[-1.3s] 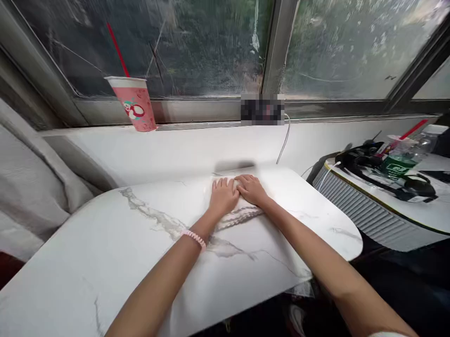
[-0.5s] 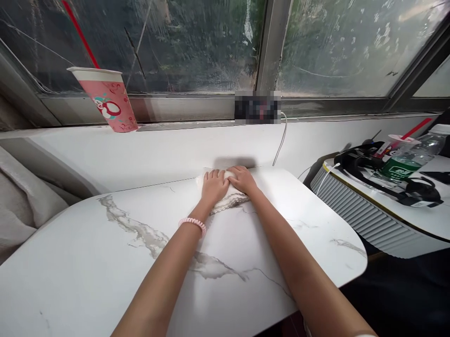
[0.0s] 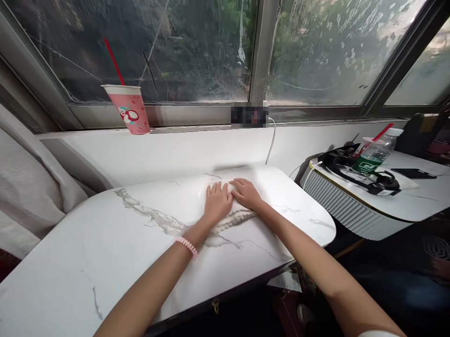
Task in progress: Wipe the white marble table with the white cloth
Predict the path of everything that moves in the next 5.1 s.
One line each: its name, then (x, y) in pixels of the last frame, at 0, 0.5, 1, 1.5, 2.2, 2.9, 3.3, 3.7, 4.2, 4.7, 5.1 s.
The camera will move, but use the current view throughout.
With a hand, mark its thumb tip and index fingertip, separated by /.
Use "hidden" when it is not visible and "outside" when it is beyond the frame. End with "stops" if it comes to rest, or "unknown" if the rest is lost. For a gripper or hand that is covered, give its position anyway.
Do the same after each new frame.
white cloth: (229, 206) (245, 254) (221, 204) (213, 185) (211, 243) (176, 226) (170, 198) (166, 194) (154, 209) outside (52, 271)
left hand: (229, 192)/(226, 184) (248, 236)/(245, 217) (220, 188)/(219, 181) (213, 174)/(214, 170) (212, 227)/(213, 212) (175, 211)/(179, 200) (167, 185)/(171, 179) (164, 181)/(168, 176) (150, 198)/(157, 190) (19, 303)/(41, 275) (60, 244)/(75, 231)
right hand: (233, 190)/(229, 184) (251, 227)/(244, 215) (224, 185)/(219, 181) (218, 172)/(214, 170) (218, 224)/(210, 211) (183, 207)/(177, 201) (174, 182)/(169, 181) (171, 178)/(168, 177) (156, 195)/(157, 193) (9, 321)/(27, 284) (58, 248)/(63, 236)

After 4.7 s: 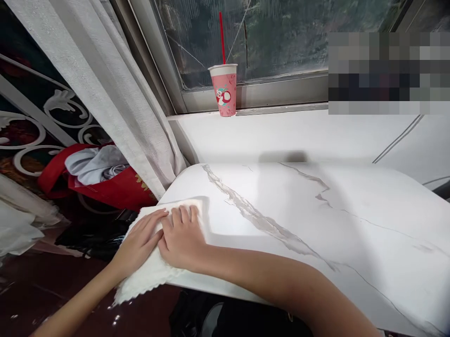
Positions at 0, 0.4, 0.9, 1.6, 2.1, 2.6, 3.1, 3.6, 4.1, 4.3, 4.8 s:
white cloth: (156, 251) (173, 213) (200, 175) (196, 190) (169, 244) (190, 201) (199, 179) (201, 175) (187, 209) (174, 249) (188, 203)
left hand: (162, 228)/(169, 214) (177, 197)/(182, 190) (203, 165)/(205, 161) (201, 175)/(205, 171) (171, 227)/(180, 207) (195, 186)/(199, 180) (204, 168)/(206, 163) (205, 165)/(207, 161) (193, 192)/(196, 186) (178, 224)/(184, 210) (195, 189)/(199, 183)
right hand: (160, 238)/(165, 218) (176, 200)/(177, 192) (202, 166)/(204, 162) (200, 179)/(204, 171) (171, 238)/(179, 216) (195, 189)/(196, 181) (204, 169)/(204, 165) (205, 167)/(206, 163) (190, 199)/(196, 188) (177, 233)/(181, 214) (193, 195)/(194, 187)

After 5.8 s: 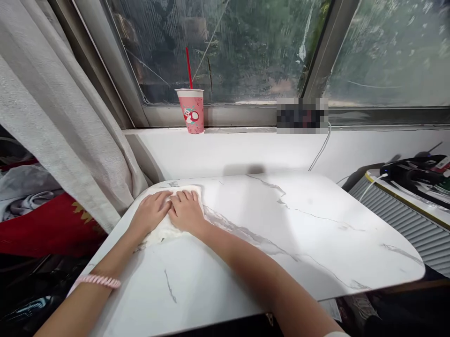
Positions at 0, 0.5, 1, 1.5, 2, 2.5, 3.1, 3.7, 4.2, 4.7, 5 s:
white cloth: (167, 217) (191, 274) (201, 196) (206, 193) (232, 242) (246, 256) (240, 191) (243, 189) (258, 219) (310, 247) (289, 209)
left hand: (169, 201)/(173, 195) (190, 257)/(193, 235) (203, 184)/(203, 180) (207, 181)/(208, 177) (228, 223)/(228, 211) (245, 238)/(245, 222) (240, 180)/(240, 176) (242, 179)/(243, 176) (259, 205)/(256, 196) (315, 232)/(304, 214) (291, 197)/(284, 187)
right hand: (170, 207)/(170, 199) (196, 266)/(191, 244) (206, 187)/(201, 183) (212, 183)/(207, 180) (238, 227)/(226, 220) (253, 239)/(239, 229) (243, 182)/(238, 177) (246, 181)/(240, 176) (265, 208)/(256, 199) (318, 238)/(305, 219) (294, 200)/(285, 192)

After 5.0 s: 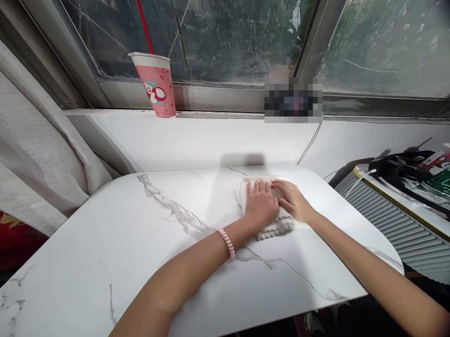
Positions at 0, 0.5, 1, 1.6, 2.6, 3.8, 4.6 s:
white cloth: (271, 208) (251, 181) (256, 195) (258, 280) (199, 182) (73, 254) (131, 191)
left hand: (274, 194)/(267, 183) (254, 169)/(253, 165) (259, 186)/(256, 177) (261, 265)/(258, 237) (198, 171)/(202, 166) (81, 230)/(94, 216) (129, 182)/(138, 175)
right hand: (277, 197)/(268, 188) (258, 171)/(254, 164) (262, 187)/(257, 178) (264, 269)/(256, 237) (204, 172)/(203, 167) (81, 236)/(90, 218) (134, 183)/(136, 179)

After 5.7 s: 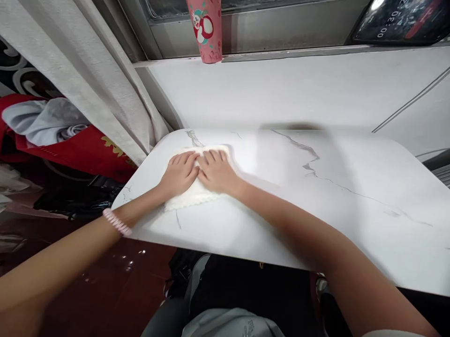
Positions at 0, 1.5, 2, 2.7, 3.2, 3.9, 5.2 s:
white cloth: (197, 178) (233, 203) (263, 202) (275, 143) (299, 161) (308, 248) (267, 142)
left hand: (196, 166)/(200, 157) (232, 193)/(234, 178) (265, 190)/(264, 174) (277, 130)/(276, 125) (307, 150)/(303, 139) (320, 240)/(321, 212) (269, 126)/(273, 122)
right hand: (199, 170)/(198, 159) (240, 197)/(234, 181) (270, 194)/(262, 178) (284, 131)/(276, 125) (313, 150)/(305, 141) (320, 244)/(322, 208) (273, 126)/(271, 124)

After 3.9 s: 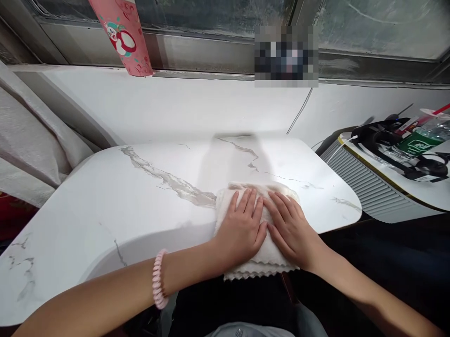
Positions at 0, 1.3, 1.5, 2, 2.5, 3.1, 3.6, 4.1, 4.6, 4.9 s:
white cloth: (260, 232) (216, 150) (215, 151) (212, 163) (197, 233) (184, 173) (182, 156) (180, 153) (176, 173) (141, 235)
left hand: (267, 222)/(264, 200) (215, 136)/(218, 132) (214, 136)/(217, 133) (211, 149)/(214, 144) (200, 213)/(204, 195) (182, 156)/(189, 152) (179, 141)/(184, 137) unknown
right hand: (267, 226)/(261, 196) (218, 135)/(217, 134) (218, 136)/(217, 134) (217, 150)/(215, 145) (207, 213)/(205, 194) (190, 159)/(189, 154) (185, 142)/(184, 139) (184, 139)/(184, 137) (177, 159)/(178, 153) (144, 220)/(146, 196)

